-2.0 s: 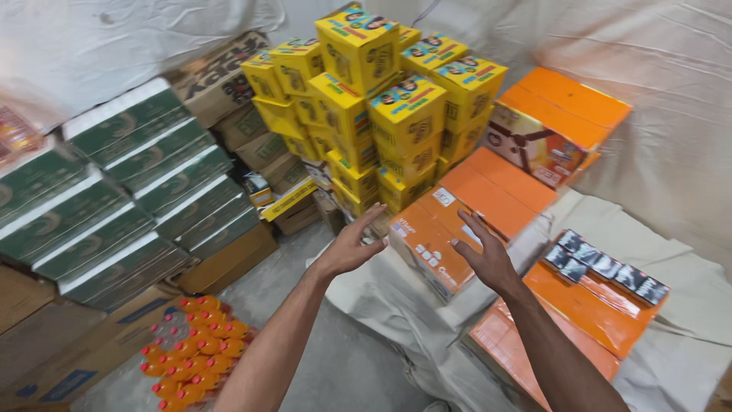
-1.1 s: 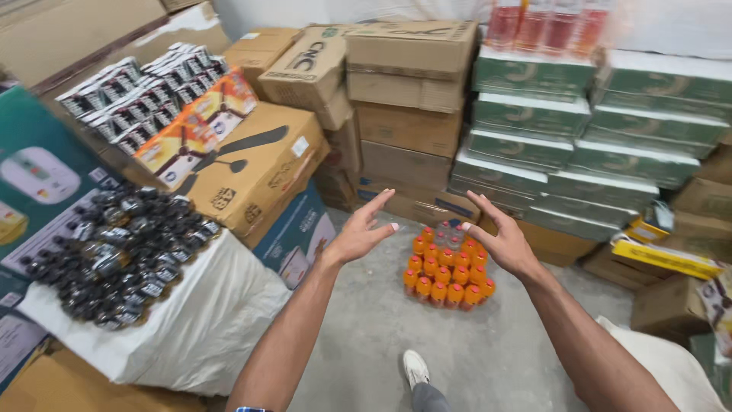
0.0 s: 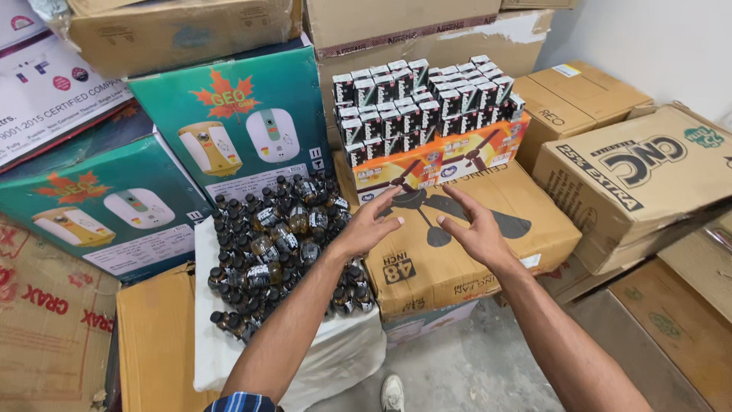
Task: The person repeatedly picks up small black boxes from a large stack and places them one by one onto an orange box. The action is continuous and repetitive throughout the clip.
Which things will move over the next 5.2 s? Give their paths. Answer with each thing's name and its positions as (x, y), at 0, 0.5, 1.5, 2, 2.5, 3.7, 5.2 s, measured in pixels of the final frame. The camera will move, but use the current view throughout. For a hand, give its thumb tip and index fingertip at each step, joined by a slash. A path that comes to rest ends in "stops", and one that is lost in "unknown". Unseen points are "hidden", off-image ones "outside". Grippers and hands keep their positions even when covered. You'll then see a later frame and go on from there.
small black Appy carton: (421, 102) (421, 102) (406, 99) (434, 125) (495, 217) hidden hidden
left hand: (404, 222)/(402, 186) (398, 135)/(397, 112) (401, 108)/(397, 90) (427, 126)/(421, 114) (488, 217)/(488, 208) unknown
right hand: (439, 220)/(443, 185) (412, 130)/(420, 100) (412, 104)/(404, 88) (441, 117)/(447, 108) (493, 228)/(515, 203) unknown

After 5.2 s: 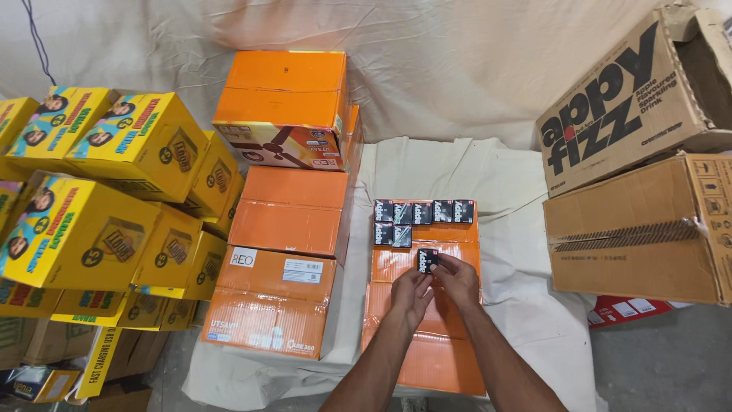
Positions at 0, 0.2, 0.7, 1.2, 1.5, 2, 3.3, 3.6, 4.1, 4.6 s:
small black Appy carton: (428, 261) (427, 247) (431, 231) (420, 233) stops
left hand: (422, 270)/(416, 266) (422, 261)/(421, 258) (423, 242)/(422, 240) (409, 255)/(391, 241) (366, 264)/(365, 218) (217, 411)/(195, 337) unknown
right hand: (430, 266)/(440, 253) (432, 252)/(437, 244) (435, 238)/(440, 230) (443, 246)/(447, 235) (431, 233)/(432, 202) (310, 303)/(299, 260) unknown

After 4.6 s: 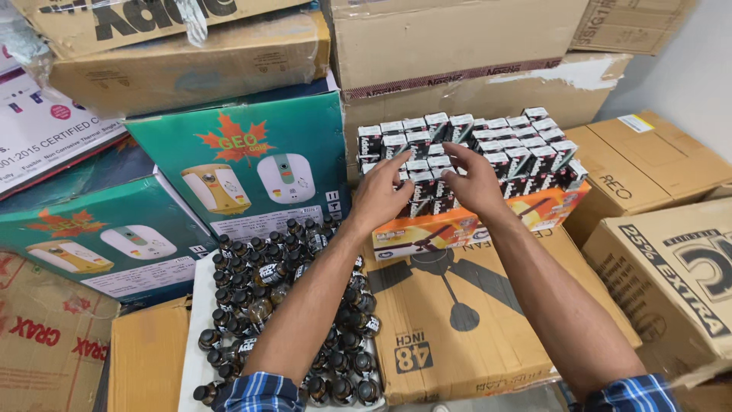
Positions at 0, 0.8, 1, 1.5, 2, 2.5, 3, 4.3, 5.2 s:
small black Appy carton: (419, 143) (419, 147) (433, 155) (515, 268) outside hidden hidden hidden hidden
left hand: (410, 185)/(410, 153) (409, 167)/(407, 142) (427, 167)/(418, 139) (510, 274)/(509, 242) outside unknown
right hand: (444, 174)/(444, 142) (431, 159)/(433, 135) (445, 159)/(450, 136) (520, 282)/(539, 249) outside unknown

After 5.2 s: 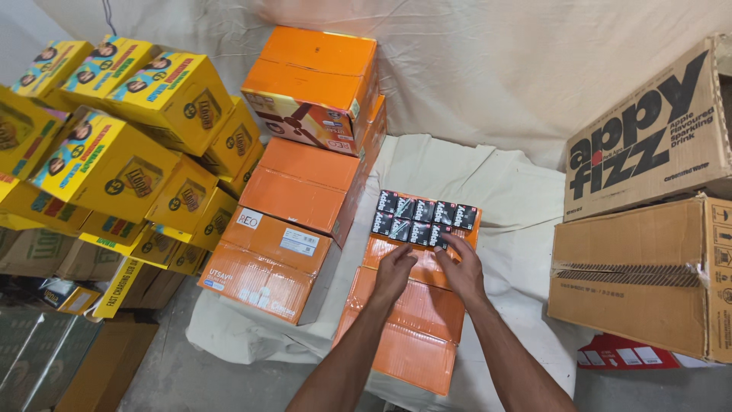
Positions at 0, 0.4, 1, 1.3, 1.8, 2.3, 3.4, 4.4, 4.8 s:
left hand: (418, 258)/(410, 244) (297, 270)/(292, 218) outside outside unknown
right hand: (438, 248)/(441, 233) (342, 245)/(342, 209) outside outside unknown

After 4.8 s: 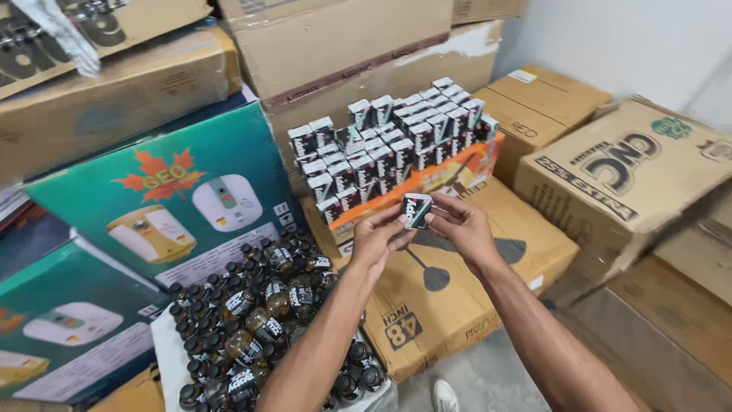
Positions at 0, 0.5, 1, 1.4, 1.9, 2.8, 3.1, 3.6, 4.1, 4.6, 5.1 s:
small black Appy carton: (416, 212) (624, 398) hidden hidden hidden hidden hidden hidden hidden hidden hidden
left hand: (408, 217)/(401, 205) (609, 398)/(606, 372) unknown
right hand: (424, 218)/(433, 194) outside/(669, 403) unknown

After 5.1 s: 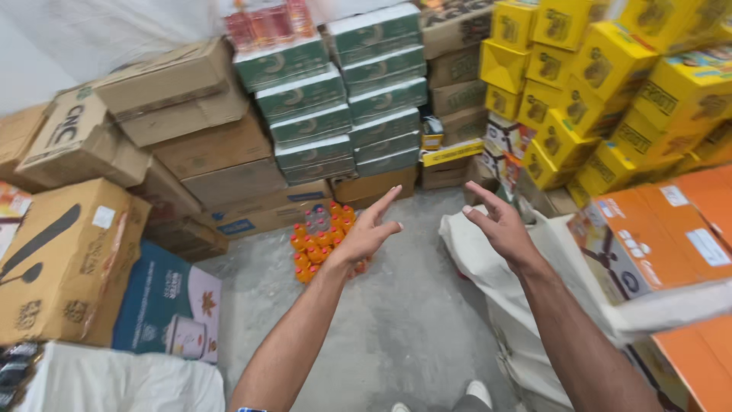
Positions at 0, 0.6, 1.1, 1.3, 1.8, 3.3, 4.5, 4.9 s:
small black Appy carton: hidden hidden hidden hidden outside outside (325, 178) (568, 231)
left hand: (399, 227)/(401, 186) (146, 243)/(130, 213) outside outside outside outside (328, 184)/(335, 162) (555, 234)/(567, 213)
right hand: (465, 212)/(467, 183) (177, 205)/(174, 183) (1, 230)/outside outside outside outside (329, 184)/(348, 166) (568, 244)/(596, 229)

